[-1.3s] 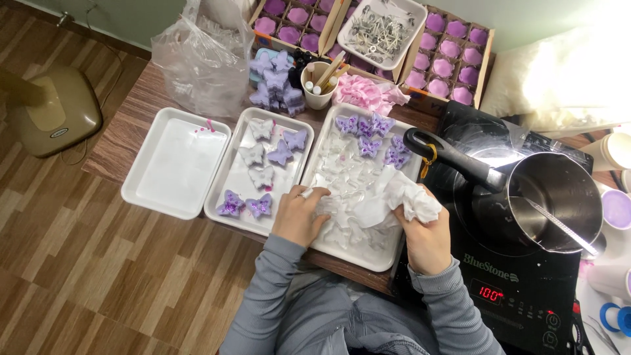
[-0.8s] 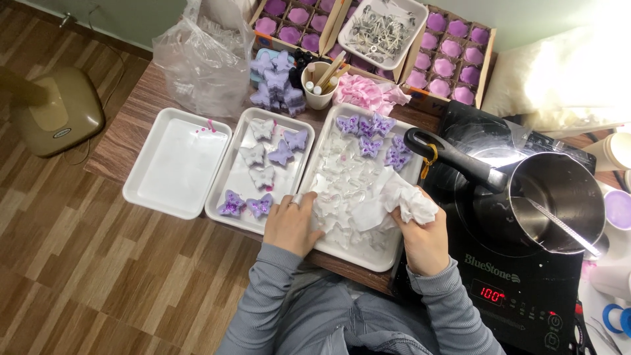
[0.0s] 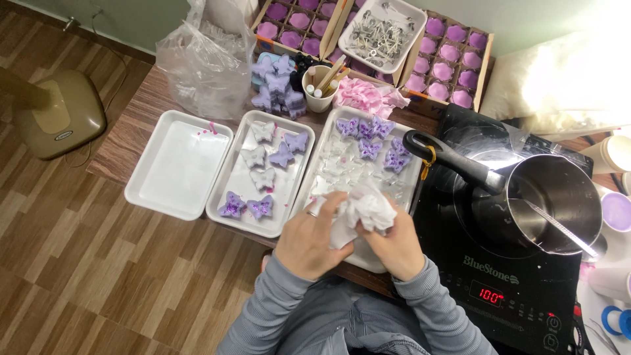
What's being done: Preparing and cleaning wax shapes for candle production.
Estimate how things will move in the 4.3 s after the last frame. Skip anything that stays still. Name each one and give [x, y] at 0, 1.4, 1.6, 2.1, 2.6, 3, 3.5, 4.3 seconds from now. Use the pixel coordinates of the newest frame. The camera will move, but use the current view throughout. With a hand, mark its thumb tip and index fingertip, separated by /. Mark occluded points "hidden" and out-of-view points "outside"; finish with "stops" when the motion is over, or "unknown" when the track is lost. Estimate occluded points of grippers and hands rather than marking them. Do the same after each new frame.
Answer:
crumpled white tissue: [365, 211] [397, 207] [380, 226] [357, 241] [385, 205] [368, 215] [380, 208] [376, 234]
left hand: [354, 242]/[343, 190] [343, 231]/[308, 200] [343, 232]/[320, 197] [343, 231]/[334, 192] [345, 231]/[327, 187] [350, 232]/[337, 193] [345, 231]/[327, 193] [343, 247]/[332, 219]
right hand: [356, 222]/[358, 198] [390, 212]/[393, 189] [380, 231]/[371, 202] [345, 244]/[352, 220] [389, 208]/[389, 189] [372, 215]/[360, 196] [386, 203]/[377, 187] [361, 230]/[357, 210]

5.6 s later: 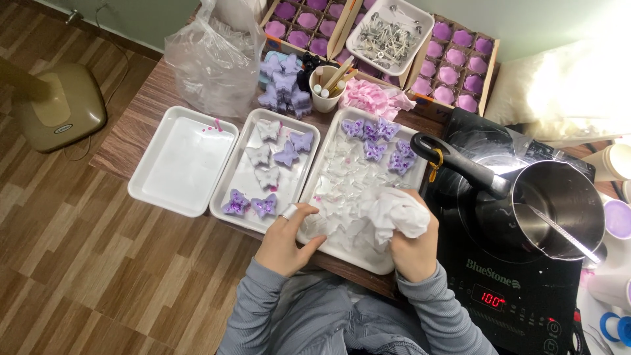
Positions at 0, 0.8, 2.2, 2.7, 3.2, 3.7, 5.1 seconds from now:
crumpled white tissue: [396, 215] [398, 215] [357, 233] [358, 234] [358, 229] [351, 238] [357, 237]
clear butterfly mold: hidden [334, 231] [342, 237] [346, 234] [347, 226] [332, 226] [333, 223]
left hand: [322, 239]/[314, 211] [339, 245]/[336, 222] [344, 246]/[343, 220] [348, 243]/[350, 213] [348, 235]/[345, 209] [348, 238]/[330, 201] [334, 235]/[332, 207]
right hand: [394, 223]/[381, 198] [385, 218]/[381, 199] [362, 232]/[351, 207] [366, 231]/[348, 205] [365, 221]/[349, 204] [370, 229]/[361, 209] [367, 235]/[354, 210]

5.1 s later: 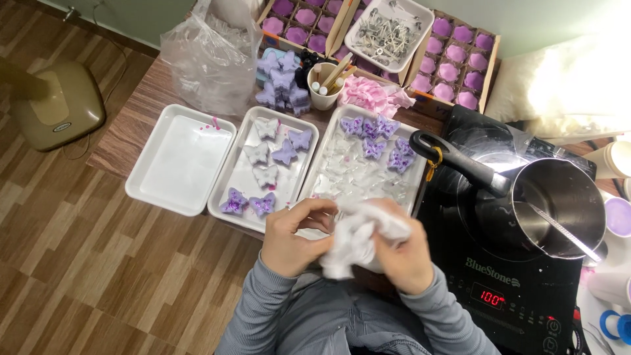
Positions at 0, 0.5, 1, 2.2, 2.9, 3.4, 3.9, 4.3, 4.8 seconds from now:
crumpled white tissue: [357, 237] [350, 248] [396, 201] [377, 216] [412, 208] [413, 208] [412, 207] [396, 203] [380, 224]
clear butterfly mold: [333, 223] [338, 229] [347, 220] [358, 222] [338, 228] hidden hidden hidden hidden
clear butterfly mold: hidden hidden hidden hidden hidden [362, 224] [362, 223] [360, 209] [365, 228]
left hand: [334, 234]/[332, 207] [351, 250]/[345, 218] [353, 234]/[341, 203] [355, 232]/[361, 211] [335, 239]/[343, 214] [346, 236]/[352, 213] [365, 231]/[364, 225] [363, 227]/[354, 211] [370, 245]/[366, 208]
right hand: [367, 234]/[354, 209] [358, 241]/[359, 222] [402, 211]/[402, 182] [367, 215]/[369, 206] [413, 195]/[408, 188] [413, 197]/[406, 188] [412, 196]/[406, 187] [389, 202]/[389, 185] [379, 220]/[374, 207]

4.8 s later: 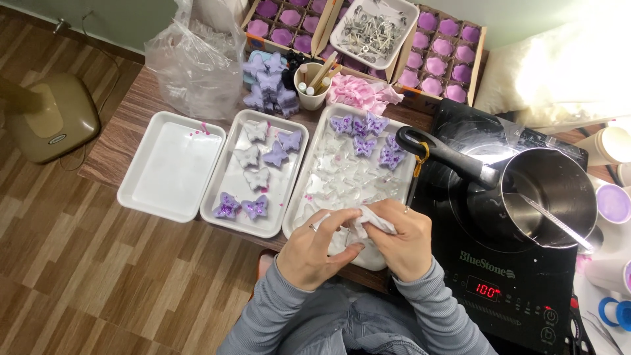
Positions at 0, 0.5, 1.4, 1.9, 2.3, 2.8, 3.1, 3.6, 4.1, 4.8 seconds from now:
crumpled white tissue: [369, 225] [365, 221] [362, 231] [366, 227] [355, 220] [350, 223] [350, 224] [375, 218] [363, 226] [411, 202]
clear butterfly mold: [353, 230] [348, 225] [340, 221] [337, 213] [334, 215] [336, 213] [337, 217] [340, 206] [351, 220] [356, 231]
left hand: [360, 247]/[352, 210] [356, 239]/[345, 204] [343, 238]/[324, 198] [340, 230]/[324, 193] [339, 230]/[320, 192] [346, 231]/[328, 196] [350, 226]/[334, 201] [346, 217]/[317, 189] [353, 231]/[348, 202] [354, 247]/[361, 213]
right hand: [368, 221]/[362, 208] [365, 222]/[356, 209] [361, 243]/[345, 214] [369, 242]/[359, 229] [355, 244]/[357, 216] [362, 235]/[363, 211] [359, 234]/[356, 208] [378, 225]/[380, 196] [362, 215]/[360, 199] [420, 197]/[414, 180]

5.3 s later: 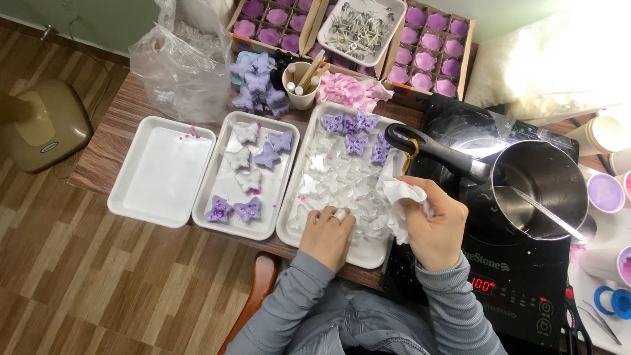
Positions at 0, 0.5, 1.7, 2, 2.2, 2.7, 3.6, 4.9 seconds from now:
crumpled white tissue: [399, 197] [397, 203] [368, 222] [367, 222] [371, 208] [355, 229] [362, 231] [359, 238]
clear butterfly mold: [373, 229] [368, 225] [350, 225] [347, 226] [338, 218] [336, 223] [335, 218] [330, 211]
left hand: [346, 238]/[349, 217] [370, 239]/[370, 233] [349, 234]/[349, 213] [351, 233]/[346, 209] [346, 229]/[327, 200] [355, 249]/[331, 200] [345, 224]/[328, 197] [338, 234]/[302, 190]
right hand: [406, 195]/[400, 179] [405, 198]/[399, 182] [363, 218]/[359, 201] [372, 217]/[358, 198] [379, 209]/[370, 189] [353, 228]/[348, 208] [351, 224]/[351, 204] [354, 240]/[349, 214]

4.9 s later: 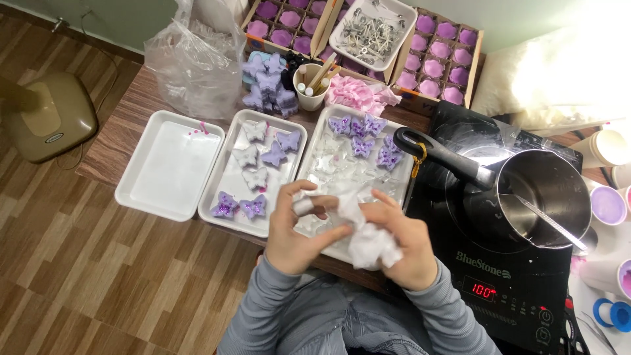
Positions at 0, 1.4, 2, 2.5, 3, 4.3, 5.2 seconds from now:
crumpled white tissue: [369, 237] [419, 195] [421, 194] [419, 196] [415, 192] [373, 221] [380, 234]
clear butterfly mold: [341, 209] [370, 221] hidden hidden hidden hidden hidden
clear butterfly mold: hidden hidden hidden [357, 188] [368, 187] [360, 205] [368, 219]
left hand: [347, 233]/[314, 188] [370, 234]/[366, 215] [376, 233]/[368, 210] [365, 200]/[359, 205] [370, 208]/[368, 199] [357, 220]/[350, 190] [371, 238]/[340, 175]
right hand: [364, 239]/[360, 213] [430, 202]/[439, 185] [433, 202]/[441, 183] [427, 202]/[440, 185] [421, 202]/[432, 187] [378, 231]/[371, 215] [374, 230]/[369, 200]

